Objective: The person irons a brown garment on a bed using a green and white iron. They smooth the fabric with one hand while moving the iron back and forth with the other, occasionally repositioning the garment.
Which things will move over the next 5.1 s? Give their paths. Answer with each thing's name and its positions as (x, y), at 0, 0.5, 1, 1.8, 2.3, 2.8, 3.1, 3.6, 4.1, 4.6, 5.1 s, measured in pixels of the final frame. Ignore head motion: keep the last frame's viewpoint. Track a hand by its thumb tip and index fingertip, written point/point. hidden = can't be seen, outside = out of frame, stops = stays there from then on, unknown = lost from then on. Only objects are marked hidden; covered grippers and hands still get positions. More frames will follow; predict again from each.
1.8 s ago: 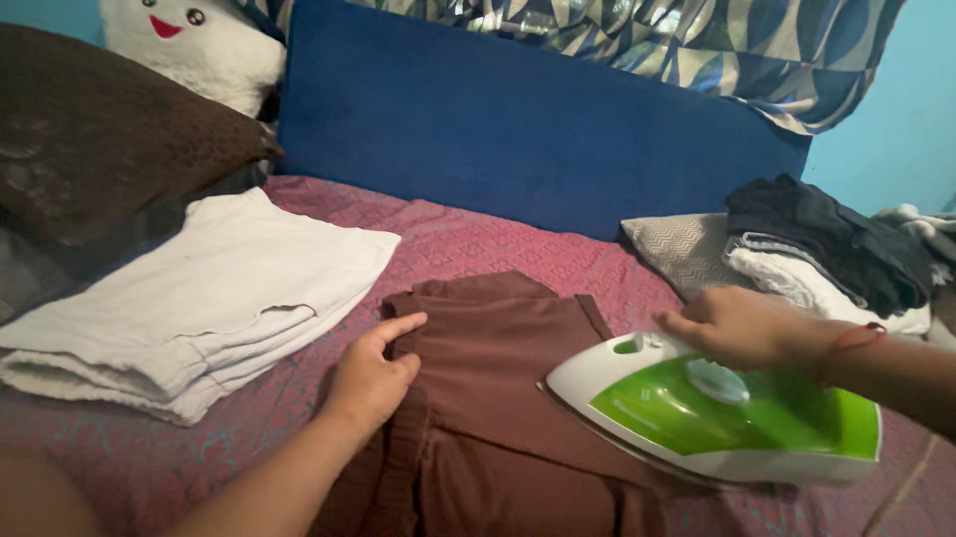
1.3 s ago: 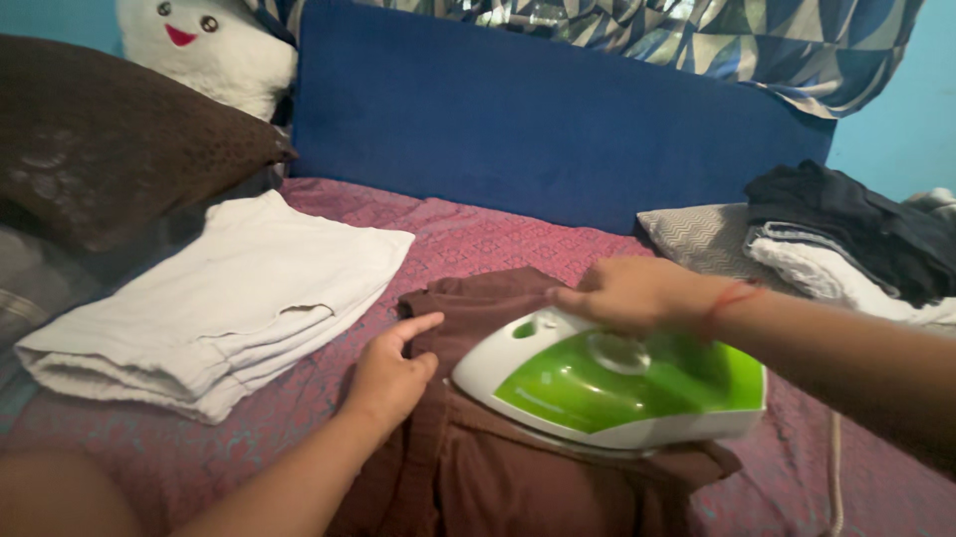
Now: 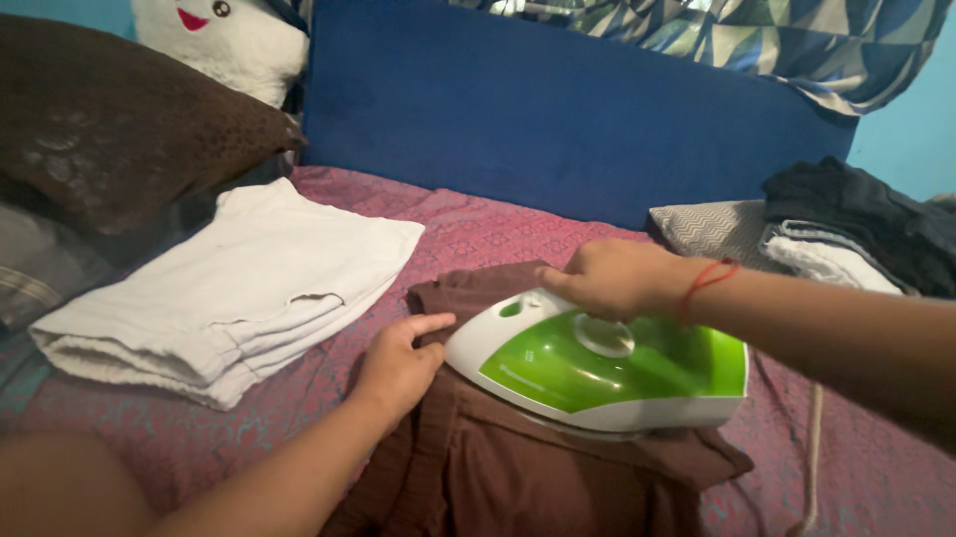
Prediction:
green and white iron: (603, 362) (742, 387) (636, 360) (728, 367) (632, 342) (634, 335) (729, 349) (672, 327) (570, 308) (709, 321) (683, 313)
brown shorts: (500, 440) (511, 410) (510, 425) (517, 407) (512, 418) (516, 414) (520, 407) (521, 409) (525, 426) (518, 416) (516, 416)
left hand: (438, 354)/(448, 321) (436, 351)/(449, 314) (435, 353)/(446, 316) (435, 351)/(445, 312) (434, 348)/(444, 311) (433, 347)/(433, 307) (435, 347)/(437, 304) (424, 323)/(436, 300) (433, 328)/(428, 291) (429, 334)/(426, 281) (427, 326)/(425, 279)
right hand: (543, 276)/(578, 305) (679, 293)/(721, 332) (585, 277)/(615, 295) (684, 273)/(717, 310) (581, 261)/(614, 291) (585, 251)/(613, 280) (684, 258)/(709, 298) (624, 252)/(654, 276) (528, 235)/(551, 251) (660, 239)/(688, 271) (638, 245)/(662, 273)

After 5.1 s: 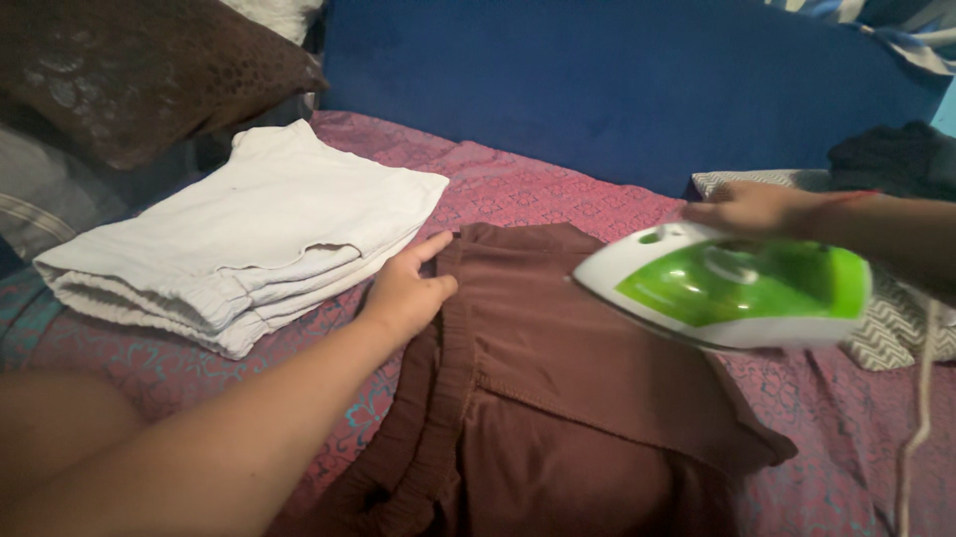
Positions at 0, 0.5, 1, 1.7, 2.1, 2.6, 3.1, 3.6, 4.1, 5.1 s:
green and white iron: (726, 288) (603, 272) (703, 298) (616, 298) (682, 317) (747, 342) (633, 332) (781, 390) (664, 358) (761, 410)
brown shorts: (538, 385) (541, 395) (540, 370) (536, 400) (539, 390) (538, 387) (531, 405) (529, 385) (526, 418) (520, 388)
left hand: (448, 286)/(448, 235) (446, 284)/(444, 234) (440, 295)/(448, 262) (446, 289)/(449, 254) (443, 291)/(448, 254) (469, 319)/(452, 256) (449, 303)/(446, 245) (461, 303)/(469, 280) (470, 352)/(464, 291) (452, 352)/(470, 301)
right hand: (684, 210)/(706, 243) (551, 194)/(588, 228) (664, 218)/(693, 245) (561, 215)/(598, 248) (631, 230)/(656, 251) (688, 258)/(711, 290) (568, 239)/(614, 282) (706, 285)/(753, 330) (580, 276)/(640, 309) (691, 305)/(742, 349)

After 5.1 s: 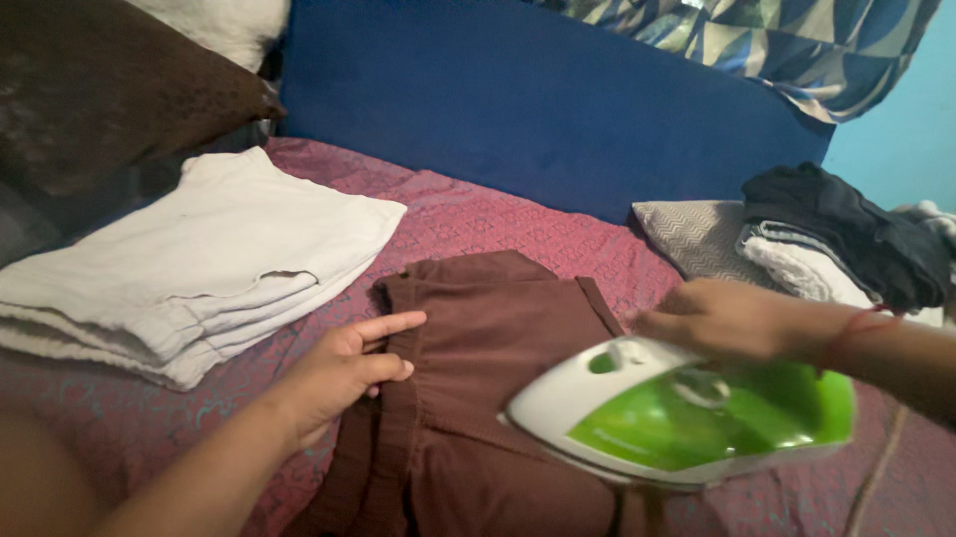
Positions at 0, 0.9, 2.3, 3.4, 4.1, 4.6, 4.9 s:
green and white iron: (687, 413) (755, 439) (640, 388) (654, 370) (675, 359) (636, 346) (646, 316)
brown shorts: (475, 406) (486, 400) (456, 416) (476, 406) (488, 400) (478, 406) (486, 397)
left hand: (408, 373)/(426, 323) (402, 370)/(420, 319) (397, 368)/(411, 320) (410, 333)/(420, 295) (399, 340)/(409, 296) stops
right hand: (625, 322)/(670, 360) (673, 336)/(727, 392) (573, 291)/(613, 325) (592, 282)/(627, 309) (617, 271)/(653, 310) (586, 264)/(622, 296) (638, 234)/(636, 264)

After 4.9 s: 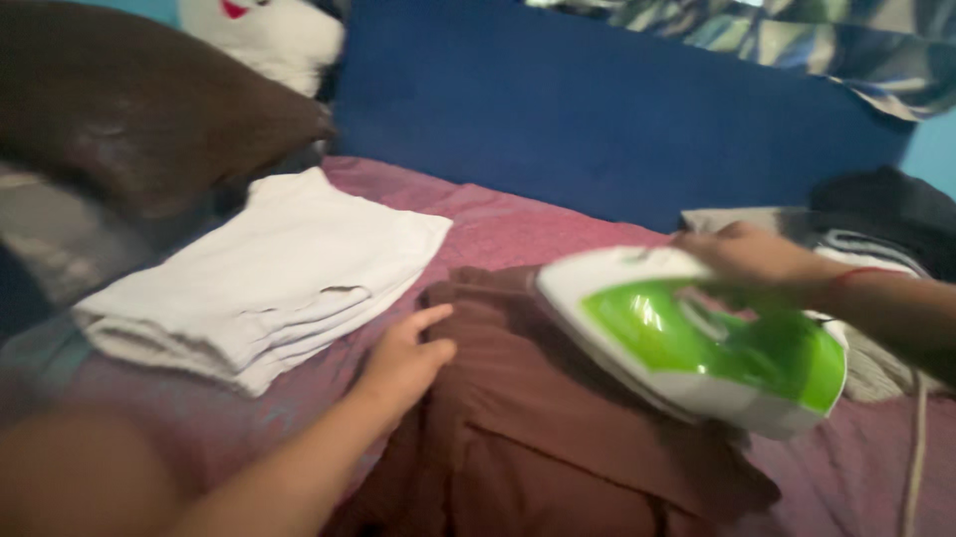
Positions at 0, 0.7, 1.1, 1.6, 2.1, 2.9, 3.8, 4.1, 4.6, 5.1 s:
green and white iron: (696, 337) (853, 306) (823, 296) (781, 284) stops
brown shorts: (530, 415) (548, 421) (541, 413) (544, 419) (538, 390) (549, 395) (544, 399) (535, 399) stops
left hand: (447, 352)/(450, 310) (450, 351)/(453, 311) (461, 307)/(402, 277) (463, 290)/(463, 291) (471, 251)/(469, 235) (501, 317)/(470, 288) (498, 289)/(517, 274) (481, 305)/(520, 304) (473, 294)/(459, 242) (476, 290)/(472, 267)
right hand: (686, 249)/(685, 280) (783, 313)/(779, 297) (775, 327)/(788, 280) (615, 318)/(624, 321) (637, 242)/(668, 197) (728, 408)/(722, 406) (641, 395)/(649, 377) (633, 246)/(623, 276) (621, 285)/(647, 263) (589, 340)/(590, 315)

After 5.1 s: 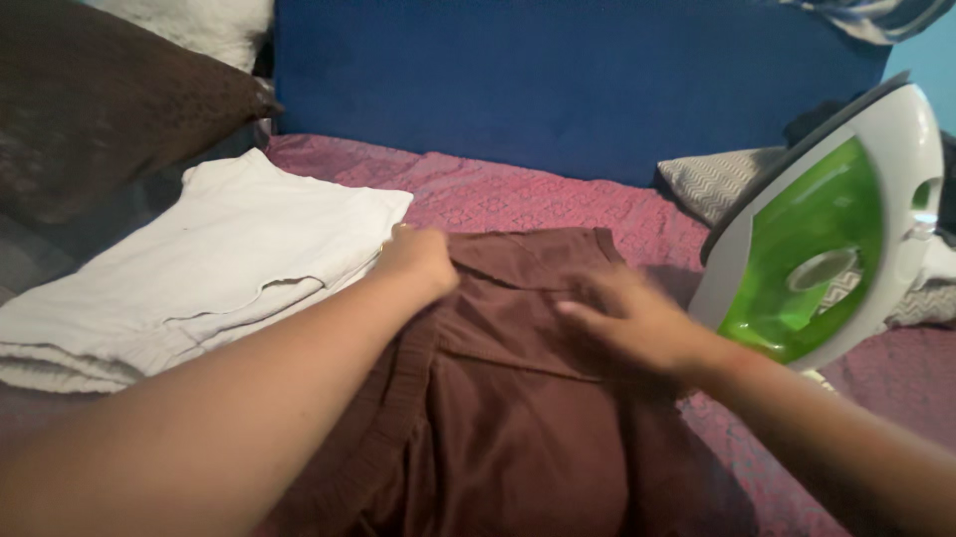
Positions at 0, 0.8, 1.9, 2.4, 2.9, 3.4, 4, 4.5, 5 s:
green and white iron: (816, 242) (821, 245) (649, 250) (549, 241) (649, 245) (545, 240) (650, 250) (558, 250) (630, 269)
left hand: (443, 266)/(437, 242) (449, 260)/(425, 245) (420, 251)/(411, 238) (411, 247)/(411, 231) (401, 250)/(408, 230) (411, 251)/(408, 231) (402, 247)/(401, 225) (409, 251)/(411, 235) (409, 251)/(409, 231)
right hand: (566, 311)/(566, 283) (842, 261)/(833, 257) (631, 171)/(663, 204) (530, 171)/(556, 188) (633, 179)/(655, 200) (518, 175)/(540, 184) (631, 183)/(653, 198) (536, 182)/(556, 196) (604, 195)/(637, 216)

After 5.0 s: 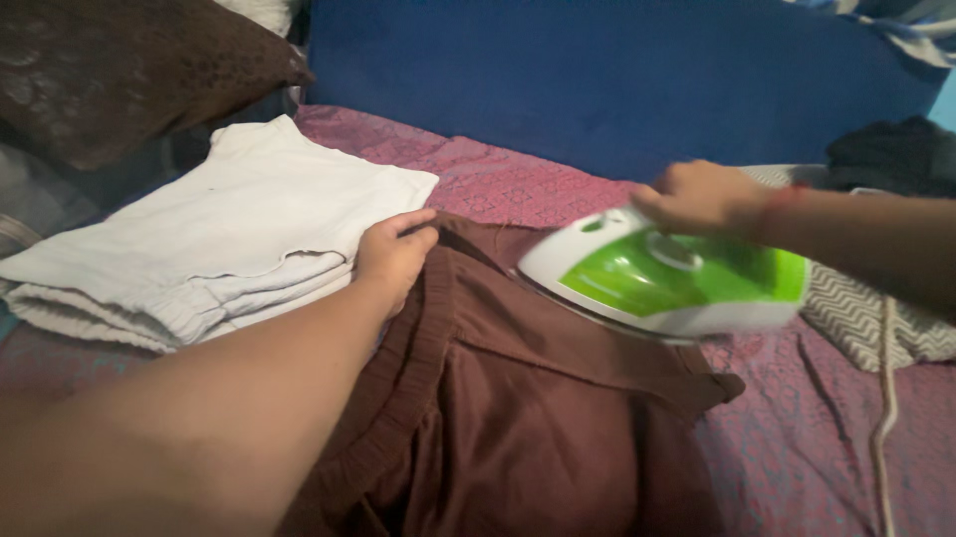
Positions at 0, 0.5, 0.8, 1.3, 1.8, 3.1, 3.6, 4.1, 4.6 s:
green and white iron: (669, 276) (702, 302) (619, 291) (677, 310) (641, 315) (615, 325) (731, 336) (692, 323) (666, 317)
brown shorts: (515, 380) (517, 379) (510, 390) (504, 380) (505, 386) (505, 411) (510, 392) (512, 390) (519, 389)
left hand: (434, 235)/(436, 214) (459, 242)/(441, 224) (448, 286)/(446, 262) (427, 289)/(432, 256) (428, 287)/(439, 257) (429, 287)/(433, 252) stops
right hand: (639, 197)/(669, 223) (672, 224)/(693, 240) (580, 210)/(604, 230) (646, 227)/(667, 246) (602, 232)/(621, 244) (535, 240)/(594, 267) (668, 248)/(718, 280) (648, 225)/(685, 260) (622, 219)/(642, 241)

